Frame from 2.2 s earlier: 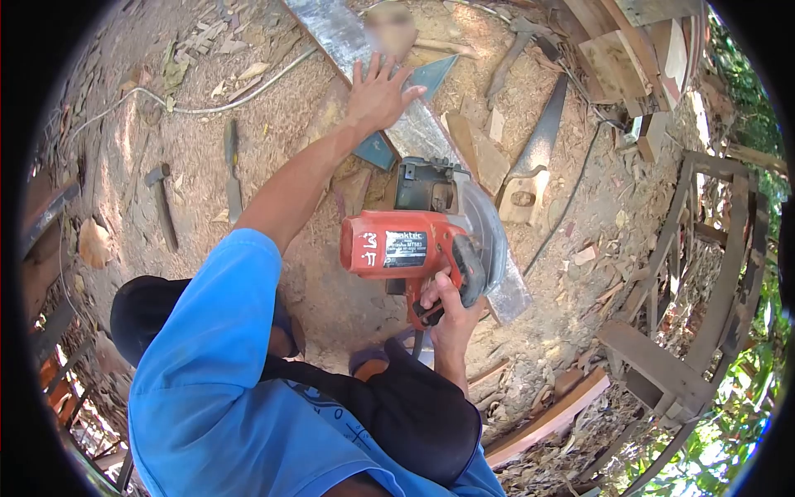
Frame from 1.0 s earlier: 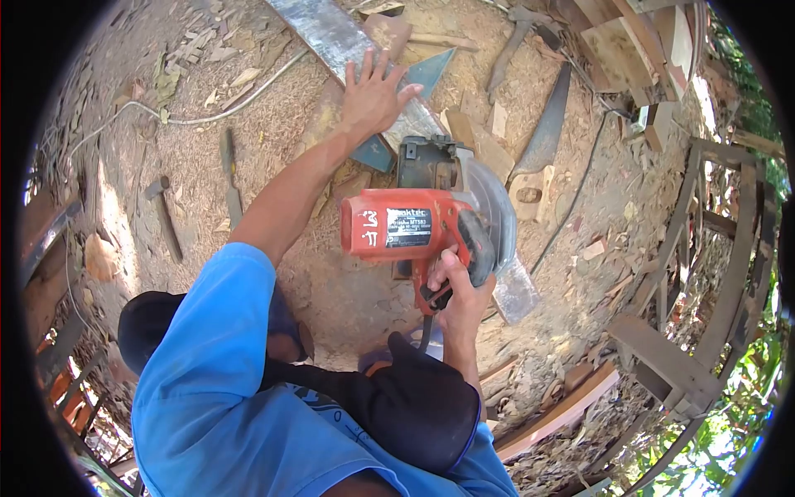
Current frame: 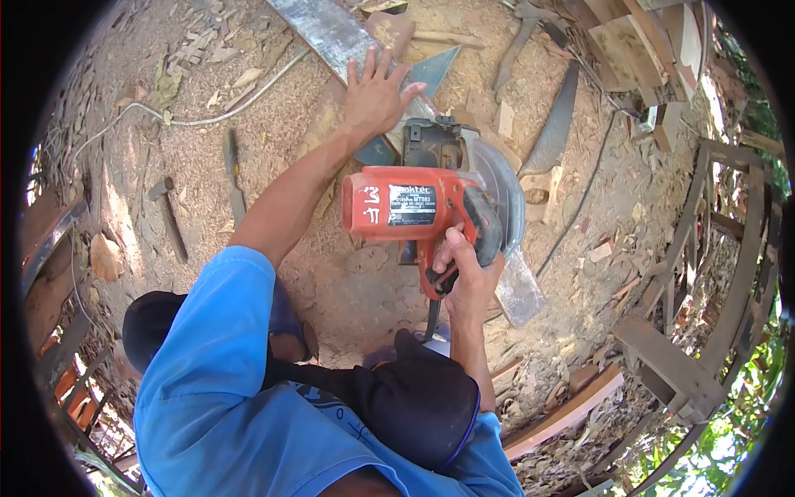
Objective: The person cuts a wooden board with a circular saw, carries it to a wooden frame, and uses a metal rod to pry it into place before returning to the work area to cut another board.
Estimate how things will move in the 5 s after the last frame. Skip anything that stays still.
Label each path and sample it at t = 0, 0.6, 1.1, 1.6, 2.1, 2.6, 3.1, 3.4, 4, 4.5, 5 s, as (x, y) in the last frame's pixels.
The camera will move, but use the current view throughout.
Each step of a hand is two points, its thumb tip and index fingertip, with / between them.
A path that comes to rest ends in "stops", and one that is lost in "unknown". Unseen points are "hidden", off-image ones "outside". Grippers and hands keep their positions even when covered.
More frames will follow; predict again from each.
red circular saw: (440, 205) (440, 186) (444, 166) (449, 164) (464, 145) (466, 141) (471, 146) (466, 144) (627, 328) (586, 349) (566, 360)
long grey wooden board: (395, 109) (385, 98) (373, 83) (363, 63) (361, 61) (359, 57) (358, 54) (358, 56) (409, 124) (415, 136) (448, 199)
left hand: (419, 88)/(405, 63) (417, 85)/(405, 63) (413, 81)/(405, 52) (415, 80)/(406, 49) (413, 97)/(420, 66) (412, 106)/(421, 74) (412, 110)/(423, 78) (413, 108)/(423, 77) (412, 77)/(405, 50) (412, 76)/(403, 50) (422, 234)/(470, 226)
right hand: (453, 232)/(452, 233) (455, 213)/(455, 214) (458, 190)/(457, 194) (459, 180)/(458, 180) (458, 146)/(456, 146) (456, 149)/(454, 140) (454, 148)/(454, 149) (456, 151)/(457, 147) (656, 341)/(632, 326) (549, 339)/(561, 339) (435, 310)/(441, 278)

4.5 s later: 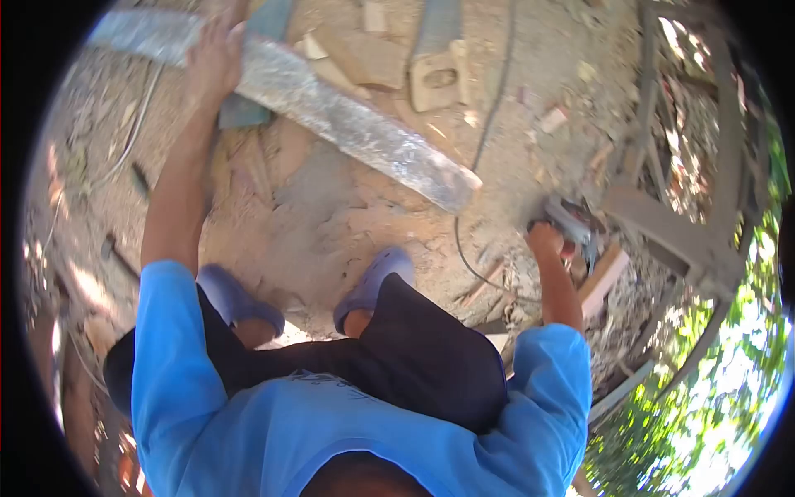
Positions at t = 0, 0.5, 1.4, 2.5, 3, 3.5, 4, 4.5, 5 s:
red circular saw: (571, 232) (557, 242) stops
long grey wooden board: (271, 77) (288, 118) (294, 94) hidden (295, 99) (297, 98) (276, 88) (281, 89) (262, 78)
left hand: (239, 29)/(225, 13) (271, 167)/(338, 134) (183, 493)/(140, 470) outside (217, 482)/(165, 446) outside (220, 445)/(139, 360) (200, 496)/(175, 468) (272, 194)/(291, 214)
right hand: (526, 231)/(540, 228) (342, 240)/(326, 204) (398, 179)/(421, 144) unknown

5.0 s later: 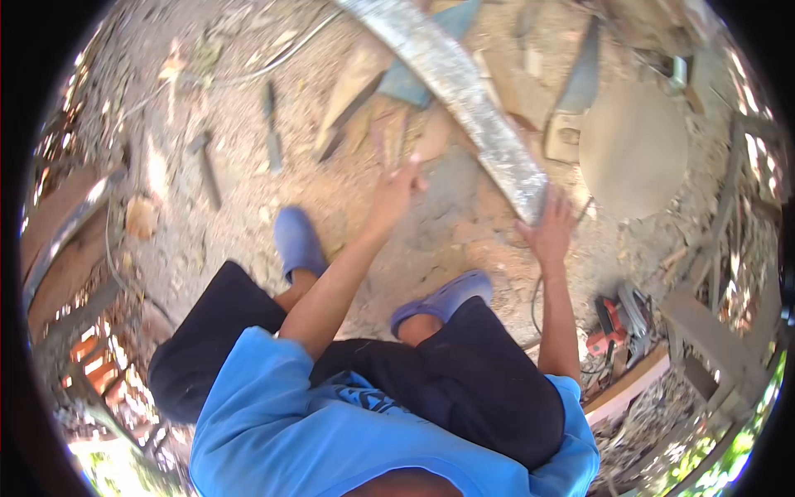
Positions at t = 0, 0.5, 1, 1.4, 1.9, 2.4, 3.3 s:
long grey wooden board: (441, 65) (408, 12) (397, 7) (400, 1) (407, 3) outside hidden
short grey board offcut: hidden (538, 211) (614, 423) (589, 400) (588, 399) hidden hidden
left hand: (414, 160)/(420, 188) (437, 106)/(437, 117) (452, 82)/(442, 104) (450, 86)/(437, 107) (463, 93)/(469, 106) (419, 78)/(438, 94) unknown
right hand: (518, 221)/(553, 183) (514, 253)/(557, 216) (550, 434)/(576, 440) (559, 406)/(583, 413) (495, 380)/(487, 387) (558, 387)/(560, 394) unknown

